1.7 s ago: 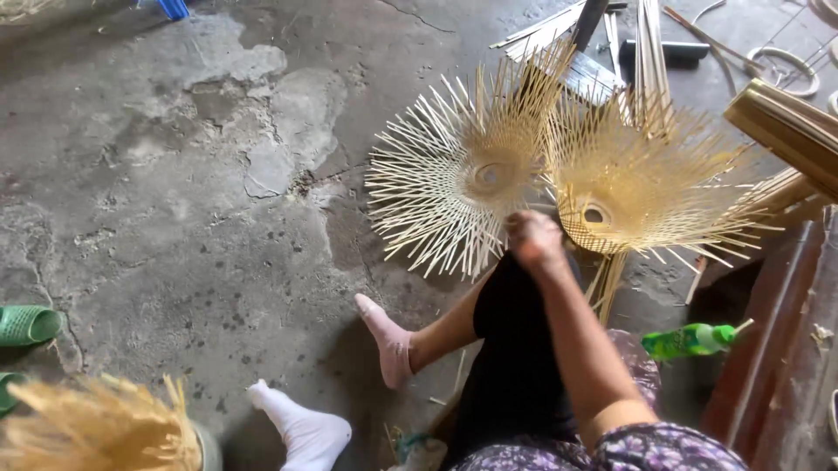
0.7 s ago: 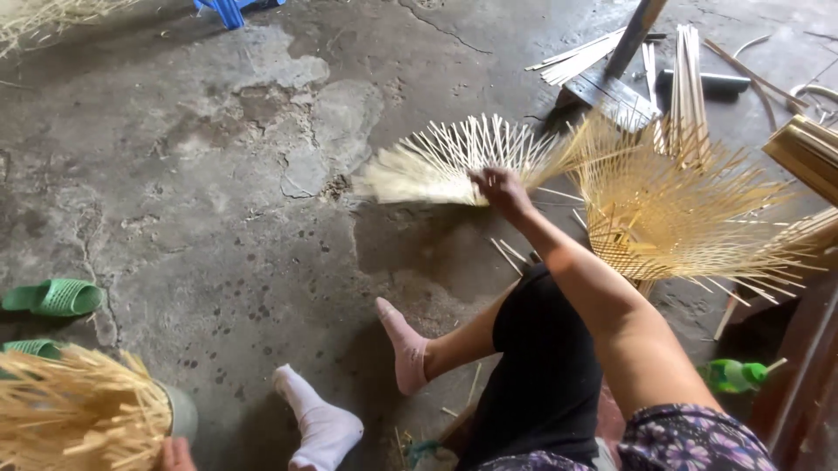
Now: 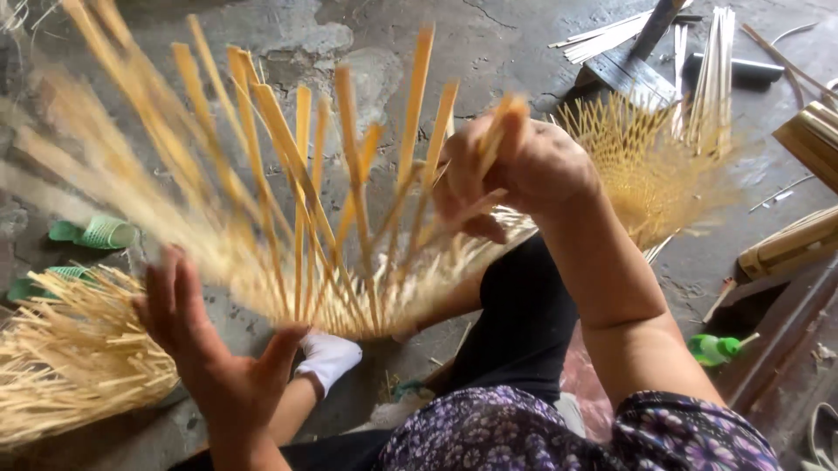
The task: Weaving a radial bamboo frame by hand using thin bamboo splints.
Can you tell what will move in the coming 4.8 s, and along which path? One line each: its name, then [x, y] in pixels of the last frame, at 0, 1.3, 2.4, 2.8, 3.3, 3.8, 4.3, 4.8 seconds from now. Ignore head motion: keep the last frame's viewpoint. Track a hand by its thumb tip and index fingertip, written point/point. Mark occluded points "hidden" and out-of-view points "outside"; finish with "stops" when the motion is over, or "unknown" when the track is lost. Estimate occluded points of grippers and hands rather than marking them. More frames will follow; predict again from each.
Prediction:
radial woven bamboo frame with long pale splints: [334, 249] [274, 231] [315, 312] [320, 313] [331, 305] stops
golden radial woven bamboo frame: [642, 177] [636, 137] [558, 202] stops
left hand: [316, 317]/[205, 260] [163, 319]/[151, 346] [200, 316]/[140, 303] [294, 259]/[239, 243] [319, 260]/[289, 247] [346, 268]/[326, 265] [341, 261]/[325, 261] [352, 274]/[342, 275]
right hand: [485, 158]/[485, 205] [680, 141]/[676, 143] [374, 279]/[371, 255] [367, 290]/[358, 256] [358, 268]/[345, 240] [353, 217]/[358, 207] [358, 241]/[369, 228] [348, 235]/[359, 230]

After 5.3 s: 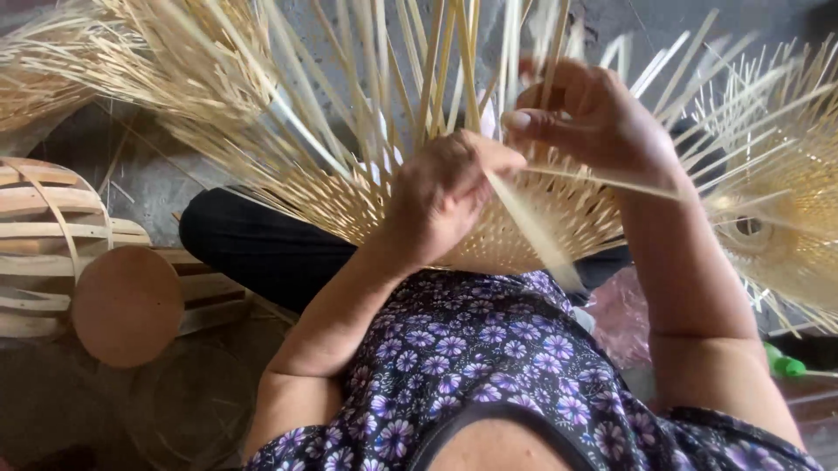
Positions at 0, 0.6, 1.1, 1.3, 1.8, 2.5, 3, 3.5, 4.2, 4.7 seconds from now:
radial woven bamboo frame with long pale splints: [458, 186] [452, 187] [462, 187] [494, 188] [488, 191] [455, 180] [458, 184] [467, 183] [440, 197] [469, 167]
left hand: [506, 163]/[506, 150] [443, 124]/[438, 89] [482, 148]/[468, 115] [486, 163]/[471, 134] [506, 180]/[512, 159] [490, 155]/[476, 142] [483, 154]/[479, 143] [500, 156]/[510, 155] [451, 135]/[435, 103] [439, 142]/[415, 152]
right hand: [524, 114]/[534, 119] [530, 109]/[531, 112] [525, 117]/[527, 109] [550, 109]/[538, 93] [505, 148]/[512, 121] [498, 128]/[512, 114] [506, 129]/[512, 110] [501, 123]/[495, 100] [494, 141]/[490, 125] [536, 125]/[554, 126]

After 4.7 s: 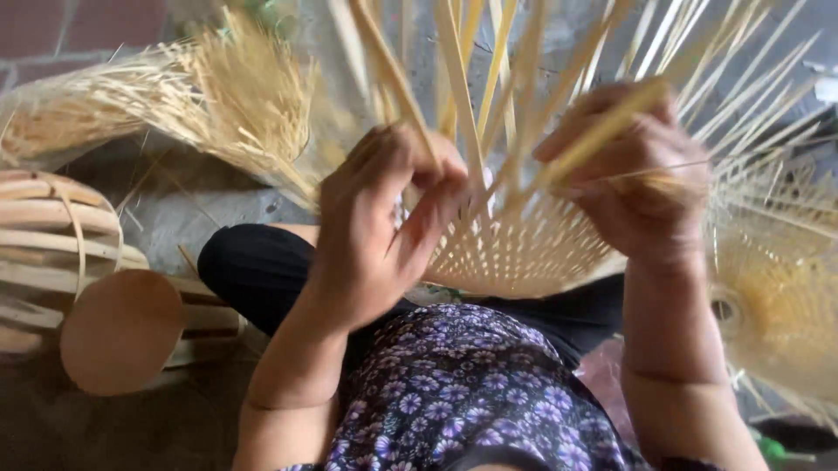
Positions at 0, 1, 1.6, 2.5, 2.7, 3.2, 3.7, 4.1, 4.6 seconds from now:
radial woven bamboo frame with long pale splints: [491, 203] [448, 216] [455, 219] [460, 217] [458, 214] [447, 224] [462, 244] [445, 219] [438, 245]
left hand: [472, 178]/[450, 185] [488, 194]/[476, 167] [503, 200]/[513, 192] [505, 201]/[502, 188] [515, 184]/[519, 183] [512, 179]/[514, 168] [518, 190]/[517, 153] [531, 183]/[529, 188] [496, 188]/[497, 164]
right hand: [546, 174]/[561, 177] [519, 164]/[524, 156] [525, 173]/[526, 156] [529, 164]/[533, 155] [515, 174]/[531, 166] [517, 174]/[524, 152] [527, 200]/[537, 196] [525, 189]/[529, 181] [536, 187]/[530, 169]

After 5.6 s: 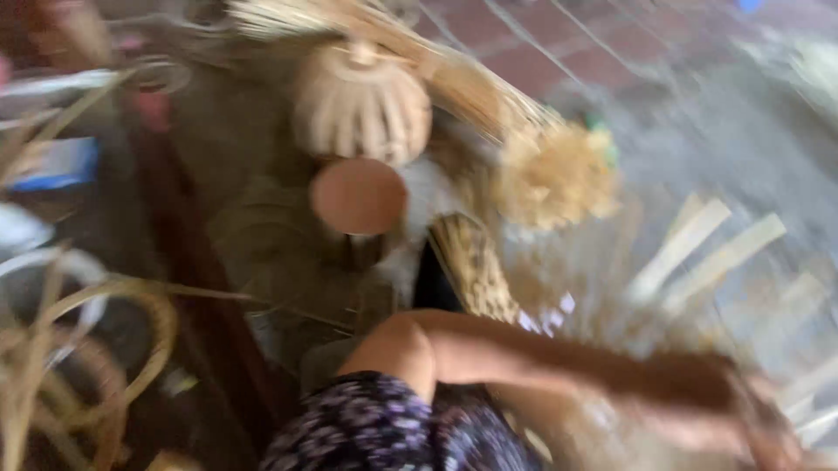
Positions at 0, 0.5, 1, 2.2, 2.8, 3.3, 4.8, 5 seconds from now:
radial woven bamboo frame with long pale splints: [628, 353] [681, 375] [680, 383] [692, 390] [717, 403] stops
left hand: [785, 450]/[810, 440] [786, 408]/[828, 396] [770, 426]/[816, 424] [761, 436]/outside [792, 463]/outside [788, 445]/outside [799, 437]/outside [793, 432]/outside
right hand: [748, 431]/[754, 433] [815, 432]/outside outside outside outside outside [837, 447]/outside outside

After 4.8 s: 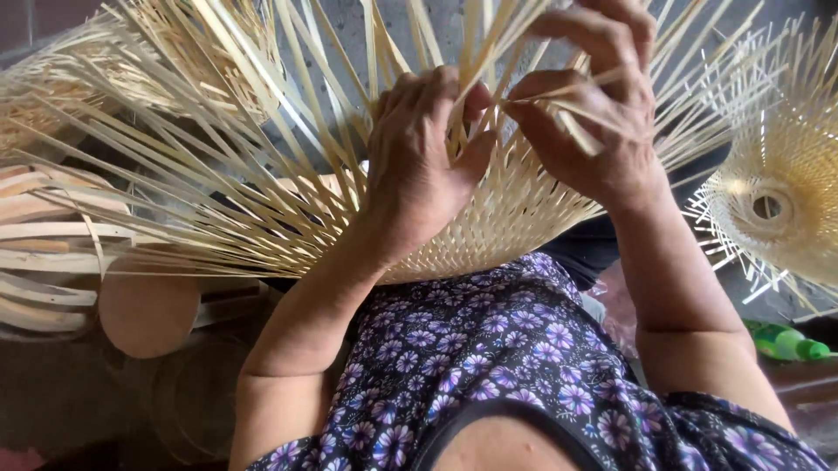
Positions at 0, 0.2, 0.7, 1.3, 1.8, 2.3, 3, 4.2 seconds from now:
left hand: [494, 127]/[477, 92] [488, 128]/[477, 95] [484, 150]/[475, 72] [490, 142]/[489, 119] [478, 123]/[457, 120] [477, 155]/[480, 141] [503, 255]/[455, 163] [487, 168]/[470, 154]
right hand: [513, 101]/[525, 92] [522, 91]/[525, 71] [511, 88]/[514, 65] [497, 105]/[511, 91] [502, 104]/[514, 96] [530, 88]/[523, 76] [553, 71]/[550, 62] [510, 90]/[522, 50]

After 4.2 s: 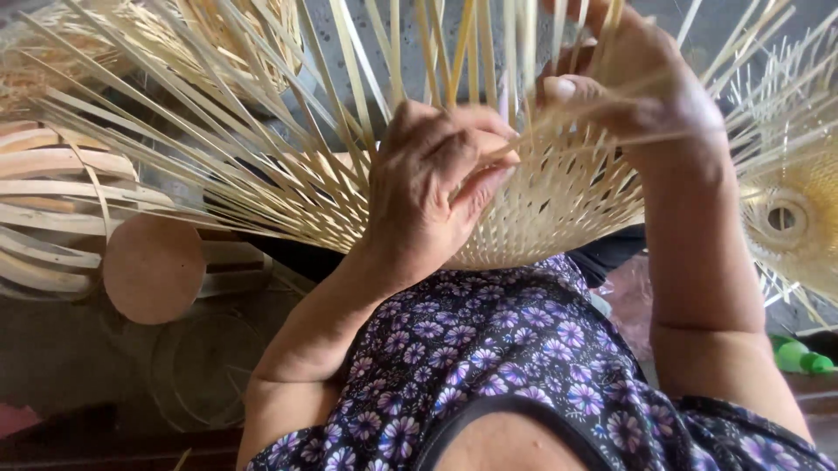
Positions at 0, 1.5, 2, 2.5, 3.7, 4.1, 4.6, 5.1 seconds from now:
radial woven bamboo frame with long pale splints: [458, 177] [461, 181] [476, 180] [481, 155] [462, 176] [469, 178] [439, 153] [455, 172]
left hand: [516, 167]/[501, 151] [518, 129]/[500, 124] [524, 178]/[549, 158] [526, 178]/[544, 169] [504, 156]/[493, 147] [453, 124]/[443, 64] [498, 178]/[489, 161] [488, 139]/[472, 104]

